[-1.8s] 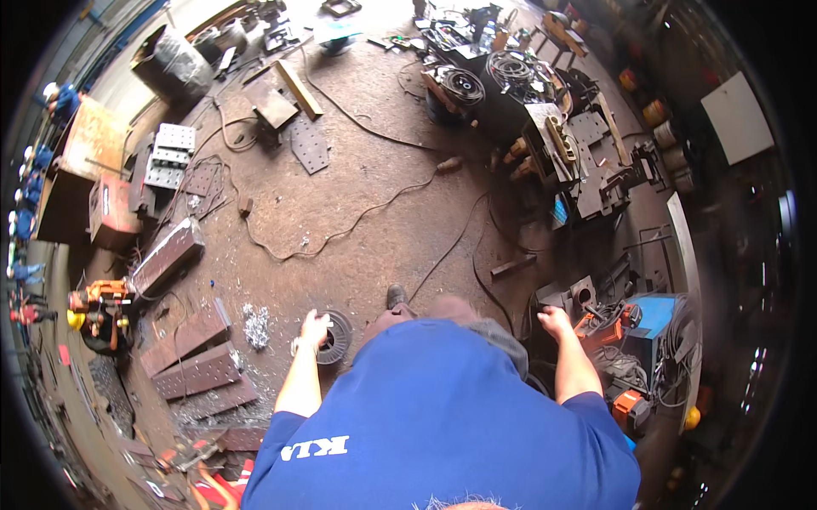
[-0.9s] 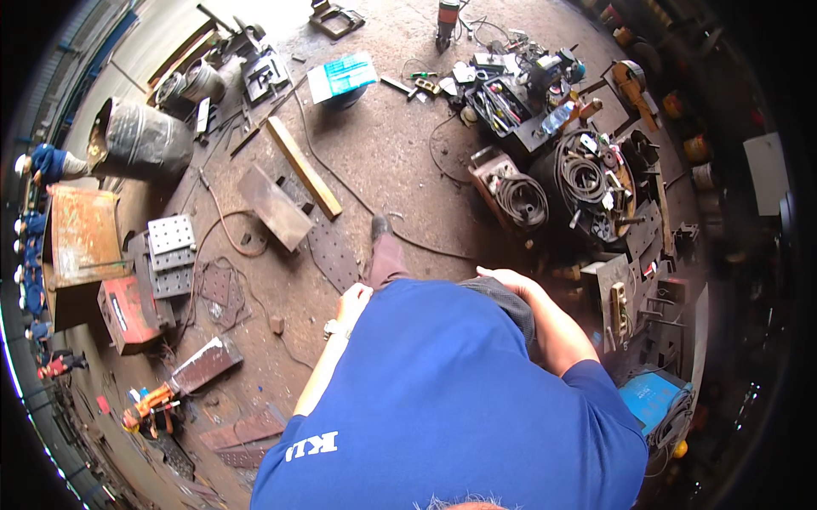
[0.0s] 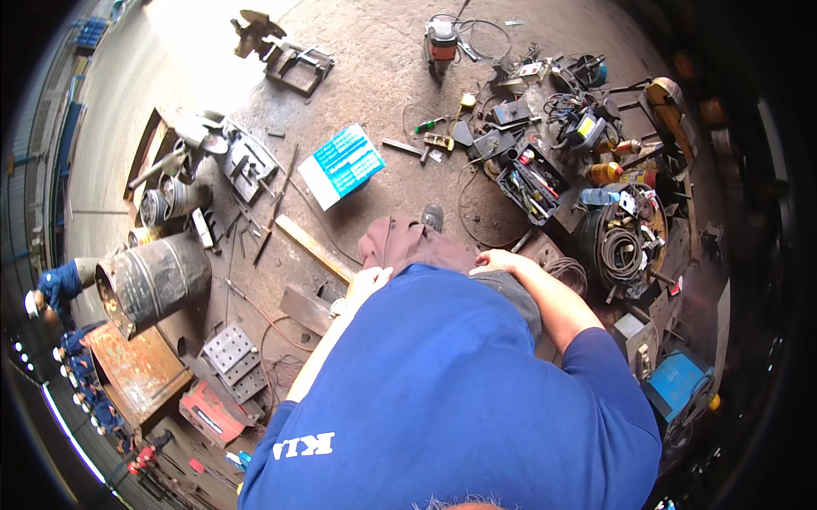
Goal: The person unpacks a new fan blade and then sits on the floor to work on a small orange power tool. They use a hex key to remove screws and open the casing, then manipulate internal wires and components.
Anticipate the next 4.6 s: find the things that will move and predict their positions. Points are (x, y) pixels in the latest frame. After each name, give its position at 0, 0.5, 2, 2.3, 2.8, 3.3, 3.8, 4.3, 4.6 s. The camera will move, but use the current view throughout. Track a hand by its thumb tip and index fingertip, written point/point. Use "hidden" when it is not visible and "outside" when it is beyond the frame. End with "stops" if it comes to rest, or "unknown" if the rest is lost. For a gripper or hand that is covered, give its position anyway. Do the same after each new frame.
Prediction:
blue and white printed cardboard sheet: (341, 166) (341, 166) (341, 166) (344, 163) (338, 160) (322, 187) (348, 158) (313, 27) outside
black plastic spool stack: (353, 181) (353, 181) (353, 181) (353, 181) (353, 181) (342, 169) (375, 147) (423, 86) (426, 60)
left hand: (389, 271)/(381, 283) (379, 142)/(364, 150) (341, 106)/(344, 108) (338, 116)/(342, 114) (325, 131)/(331, 128) (324, 150)/(326, 151) (350, 130)/(354, 131) (289, 13)/(293, 10) outside
right hand: (471, 273)/(478, 268) (461, 216)/(457, 224) (374, 165)/(380, 169) (365, 156)/(382, 152) (366, 157)/(375, 160) (348, 172)/(351, 171) (387, 155)/(393, 157) (448, 90)/(456, 93) (444, 62)/(466, 68)

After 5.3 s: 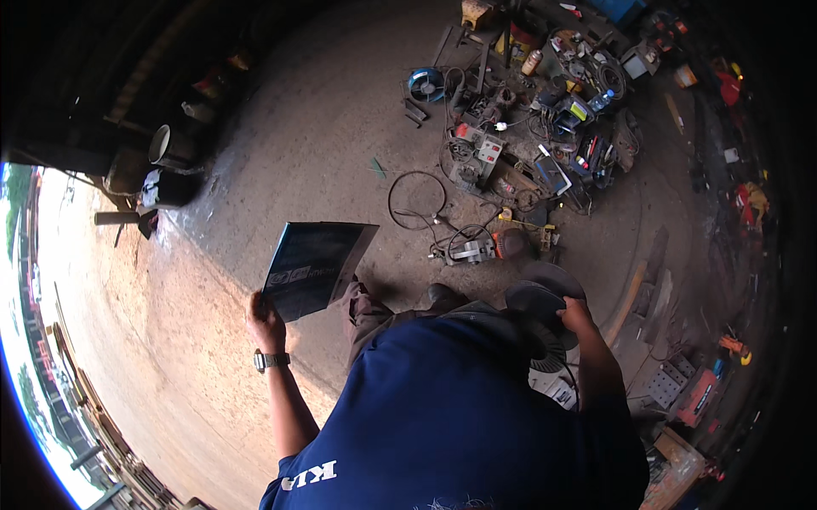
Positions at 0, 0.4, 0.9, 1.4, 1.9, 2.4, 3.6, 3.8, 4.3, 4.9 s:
blue and white printed cardboard sheet: (315, 265) (358, 255) (346, 286) (318, 270) (341, 260) (345, 252) (345, 252) (345, 252) hidden hidden
black plastic spool stack: (544, 306) (470, 330) (395, 271) (348, 244) (368, 238) (379, 241) (379, 241) (379, 241) hidden hidden
orange magnetic drill: (483, 247) (483, 247) (483, 247) (483, 247) (483, 247) (483, 247) (483, 247) (482, 249) (505, 250) (504, 247)
left hand: (269, 300)/(267, 291) (323, 224)/(328, 223) (333, 254)/(337, 257) (315, 246)/(318, 247) (350, 233)/(352, 233) (312, 217)/(322, 211) (415, 191)/(416, 192) (475, 200)/(481, 199) (492, 215)/(495, 215) (440, 260)/(449, 262)
right hand: (557, 313)/(565, 298) (494, 354)/(498, 349) (405, 293)/(411, 289) (365, 255)/(366, 256) (380, 257)/(384, 254) (319, 321)/(333, 332) (434, 281)/(437, 289) (462, 254)/(468, 263) (469, 254)/(477, 265) (468, 270)/(474, 276)

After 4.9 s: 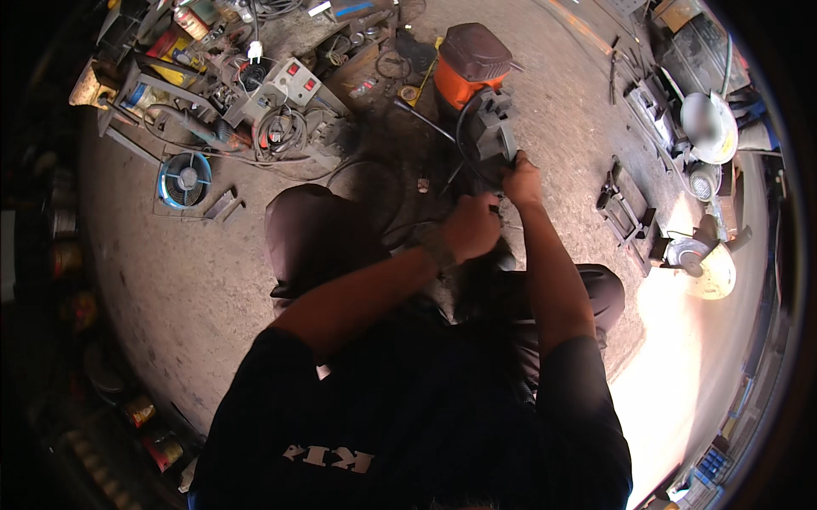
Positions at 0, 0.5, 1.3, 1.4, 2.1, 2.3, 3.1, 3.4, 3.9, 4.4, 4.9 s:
orange magnetic drill: (476, 96) (474, 120) (473, 119) (470, 116) (490, 133) (481, 121) (479, 130) (479, 130) (476, 127) (473, 112) (470, 107)
left hand: (490, 212)/(494, 198) (569, 190)/(568, 198) (455, 153)/(462, 145) (459, 150)/(466, 138) (455, 125)/(449, 99) (462, 114)/(439, 54) (483, 109)/(474, 59) (488, 114)/(484, 60) (485, 108)/(477, 54) (474, 111)/(465, 52) (474, 77)/(460, 46)
right hand: (503, 169)/(514, 162) (536, 150)/(537, 140) (553, 175)/(552, 162) (529, 189)/(533, 170) (407, 235)/(410, 202) (460, 222)/(459, 201) (484, 230)/(487, 218) (482, 167)/(490, 156) (566, 217)/(578, 214) (544, 196)/(548, 188) (520, 163)/(526, 150)

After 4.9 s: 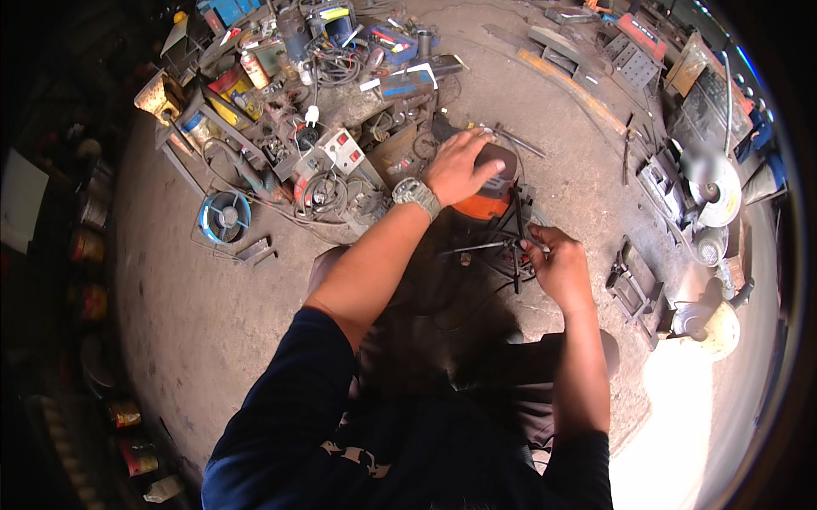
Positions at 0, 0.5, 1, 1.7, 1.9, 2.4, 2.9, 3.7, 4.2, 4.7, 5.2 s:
orange magnetic drill: (492, 194) (477, 182) (477, 182) (487, 190) stops
left hand: (496, 167)/(487, 137) (395, 119)/(384, 113) (366, 112)/(354, 109) (372, 121)/(350, 118) (374, 119)/(357, 116) (378, 119)/(358, 109) (377, 120)/(357, 111) (378, 113)/(368, 111) (377, 119)/(357, 117) (372, 107)/(352, 106) (385, 95)/(377, 99)
right hand: (530, 244)/(537, 232) (468, 142)/(470, 128) (454, 157)/(457, 139) (415, 70)/(417, 71) (399, 52)/(402, 53) (400, 56)/(404, 57) (397, 50)/(400, 50) (395, 49)/(395, 47) (397, 56)/(396, 60) (457, 78)/(455, 77) (499, 95)/(498, 95)

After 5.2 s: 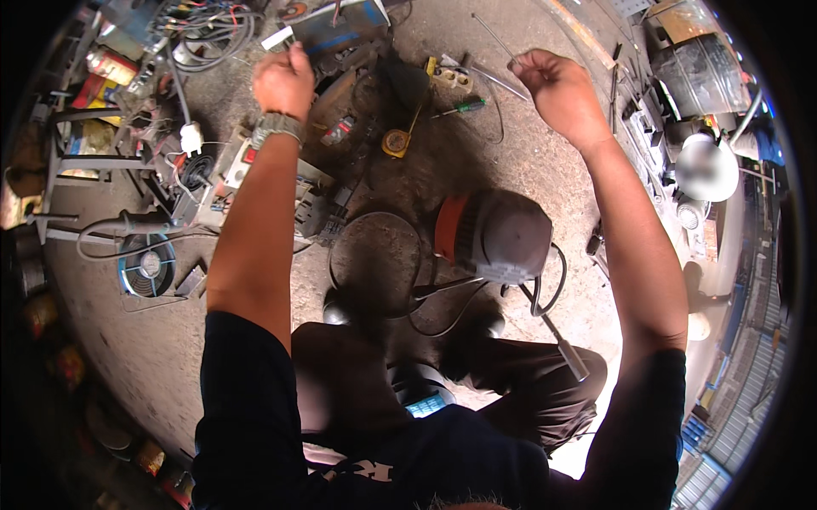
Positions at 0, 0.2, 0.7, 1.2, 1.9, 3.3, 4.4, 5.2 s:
thin metal hex key: (494, 37) (526, 68) (480, 358) (493, 347) (518, 353) (526, 216) (517, 203) (541, 221)
flat grey angled metal plate: (407, 80) (407, 80) (407, 80) (407, 80) (407, 80) (404, 75) (397, 52) (342, 125)
left hand: (299, 55)/(288, 61) (360, 88)/(354, 93) (503, 343)/(512, 328) (514, 333)/(512, 326) (551, 346)/(545, 340) (407, 104)/(402, 92) (406, 70)/(394, 72) (299, 144)/(317, 136)
right hand: (514, 67)/(509, 63) (551, 118)/(545, 110) (476, 359)/(475, 352) (491, 352)/(486, 346) (502, 349)/(497, 347) (514, 243)/(513, 220) (508, 252)/(508, 218) (529, 208)/(515, 196)

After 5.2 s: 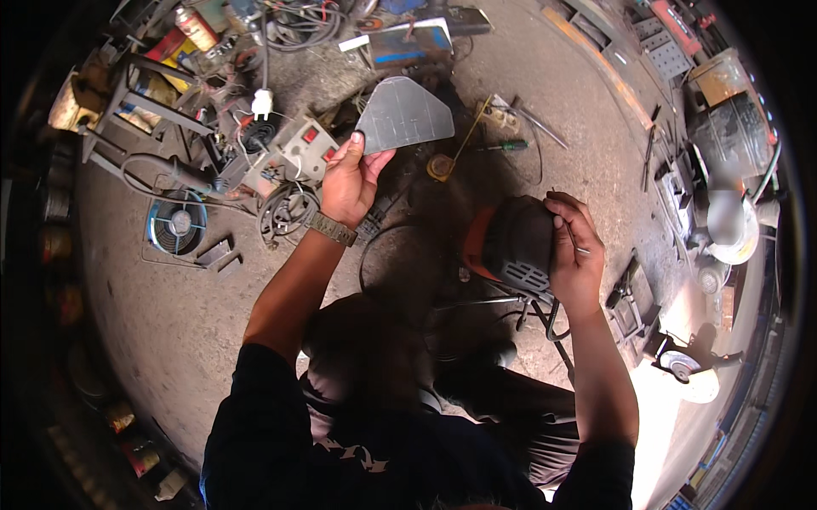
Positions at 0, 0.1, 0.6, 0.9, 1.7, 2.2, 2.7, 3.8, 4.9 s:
orange magnetic drill: (513, 249) (510, 245) (516, 243) (515, 243) (525, 276) (521, 258) (539, 266) (514, 255) (505, 246)
thin metal hex key: (569, 229) (576, 238) (584, 235) (583, 233) (576, 263) (571, 245) (573, 254) hidden hidden
flat grey angled metal plate: (402, 115) (367, 108) (315, 71) (313, 90) stops
left hand: (357, 131)/(374, 129) (322, 135)/(340, 128) (312, 87)/(328, 79) (379, 94)/(389, 97) (535, 271)/(549, 252) (549, 251)/(553, 241) (562, 262)/(557, 253) (535, 252)/(528, 250) (528, 241)/(533, 226)
right hand: (559, 217)/(547, 203) (557, 213)/(548, 201) (565, 212)/(554, 200) (562, 210)/(552, 196) (572, 266)/(572, 265) (559, 247)/(562, 251) (570, 256)/(574, 254) (558, 266)/(565, 260) (546, 274)/(551, 264)

